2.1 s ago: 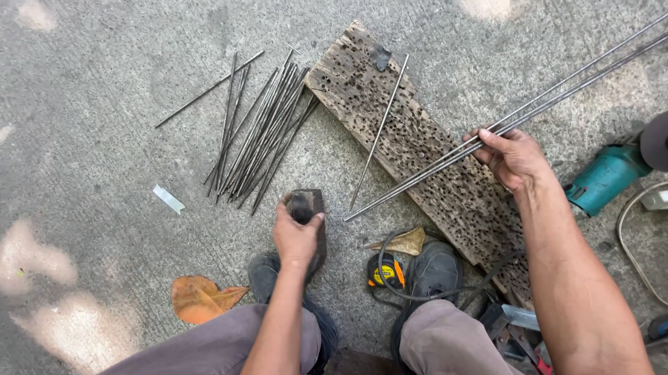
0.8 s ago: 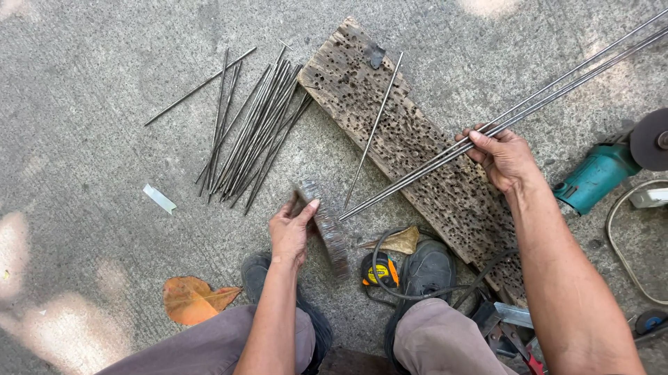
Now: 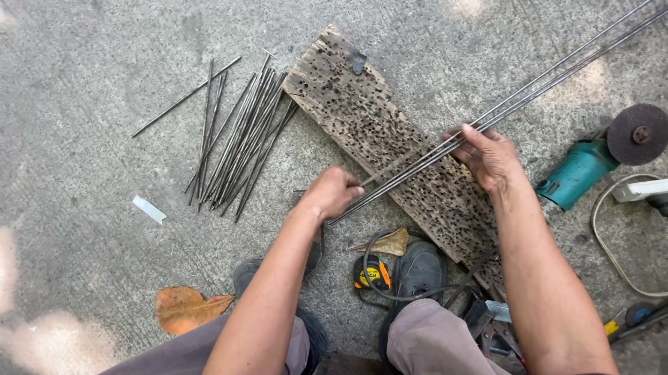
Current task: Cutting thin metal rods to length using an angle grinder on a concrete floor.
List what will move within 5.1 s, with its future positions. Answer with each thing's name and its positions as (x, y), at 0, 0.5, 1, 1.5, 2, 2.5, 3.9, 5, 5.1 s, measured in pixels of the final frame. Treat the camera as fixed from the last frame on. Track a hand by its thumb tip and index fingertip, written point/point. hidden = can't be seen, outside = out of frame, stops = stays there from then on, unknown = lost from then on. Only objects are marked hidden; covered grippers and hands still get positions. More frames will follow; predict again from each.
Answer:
bundle of long metal rods: (495, 117) (483, 123) (475, 125) (475, 124) (522, 90) (507, 92) (547, 85) (503, 106) (500, 106)
short metal rod: (402, 161) (379, 187) (375, 187) (375, 183) (406, 164) (400, 167) (401, 180) (373, 185) (371, 185)
teal angle grinder: (582, 170) (582, 170) (582, 170) (582, 170) (582, 170) (573, 160) (503, 133) (544, 160) (542, 160)
left hand: (360, 198)/(361, 197) (368, 201)/(368, 199) (377, 199)/(368, 205) (378, 193)/(374, 201) (391, 188)/(373, 204) (380, 182)/(361, 203) (390, 194)/(363, 207) (398, 190)/(370, 203) (396, 190)/(369, 203)
right hand: (464, 127)/(470, 125) (406, 175)/(402, 169) (403, 179)/(405, 175) (403, 177)/(407, 174) (419, 164)/(421, 157) (551, 176)/(564, 184) (453, 161)/(491, 145) (546, 209)/(580, 171) (543, 208)/(581, 171)

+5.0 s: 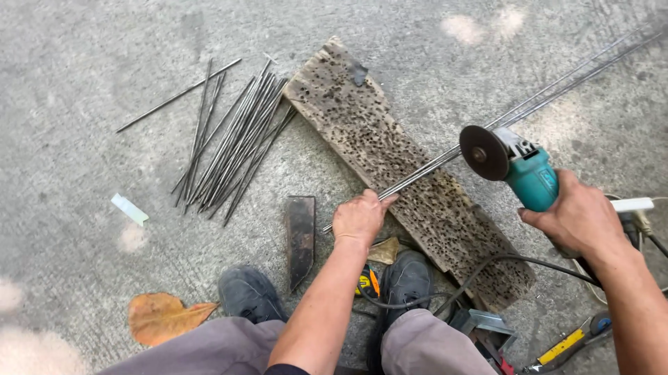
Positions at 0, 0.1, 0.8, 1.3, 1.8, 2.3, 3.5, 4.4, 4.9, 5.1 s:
bundle of long metal rods: (495, 125) (493, 125) (506, 119) (509, 118) (511, 117) (513, 117) (527, 108) stops
right hand: (529, 219)/(558, 186) (527, 218)/(559, 186) (512, 215)/(541, 185) (511, 209)/(540, 177) (512, 214)/(543, 185) (509, 207)/(543, 175) (518, 221)/(551, 198) (514, 217)/(550, 186) stops

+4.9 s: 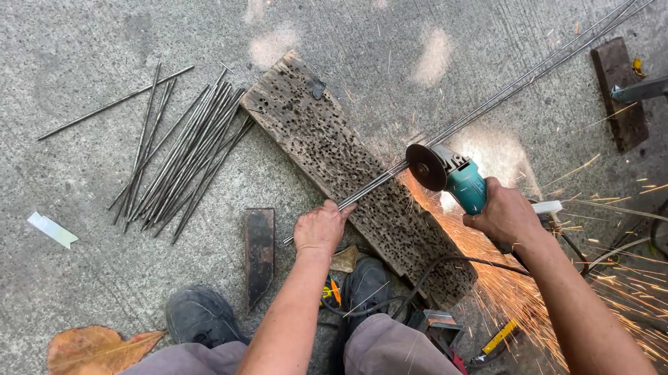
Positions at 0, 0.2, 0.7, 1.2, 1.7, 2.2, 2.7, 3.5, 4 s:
bundle of long metal rods: (461, 123) (461, 122) (459, 122) (457, 122) (456, 122) (460, 121) (475, 115) stops
short metal rod: (354, 197) (354, 196) (352, 196) (351, 196) (352, 194) (349, 198) (262, 130) (525, 227) (436, 168)
teal angle grinder: (464, 182) (463, 183) (463, 189) (463, 179) (463, 181) (465, 192) (491, 208) (478, 203) (500, 190)
left hand: (354, 207)/(329, 218) (353, 208)/(328, 218) (350, 205)/(325, 218) (348, 206)/(323, 220) (348, 205)/(323, 217) (350, 206)/(325, 217) (241, 168)/(232, 175) (468, 264)/(456, 236) (410, 204)/(400, 204)
right hand: (462, 219)/(486, 191) (460, 220)/(485, 193) (469, 228)/(487, 205) (467, 217)/(485, 189) (467, 217)/(484, 193) (451, 220)/(475, 201) (477, 228)/(489, 223) (479, 201)/(466, 208) (495, 195)/(489, 191)

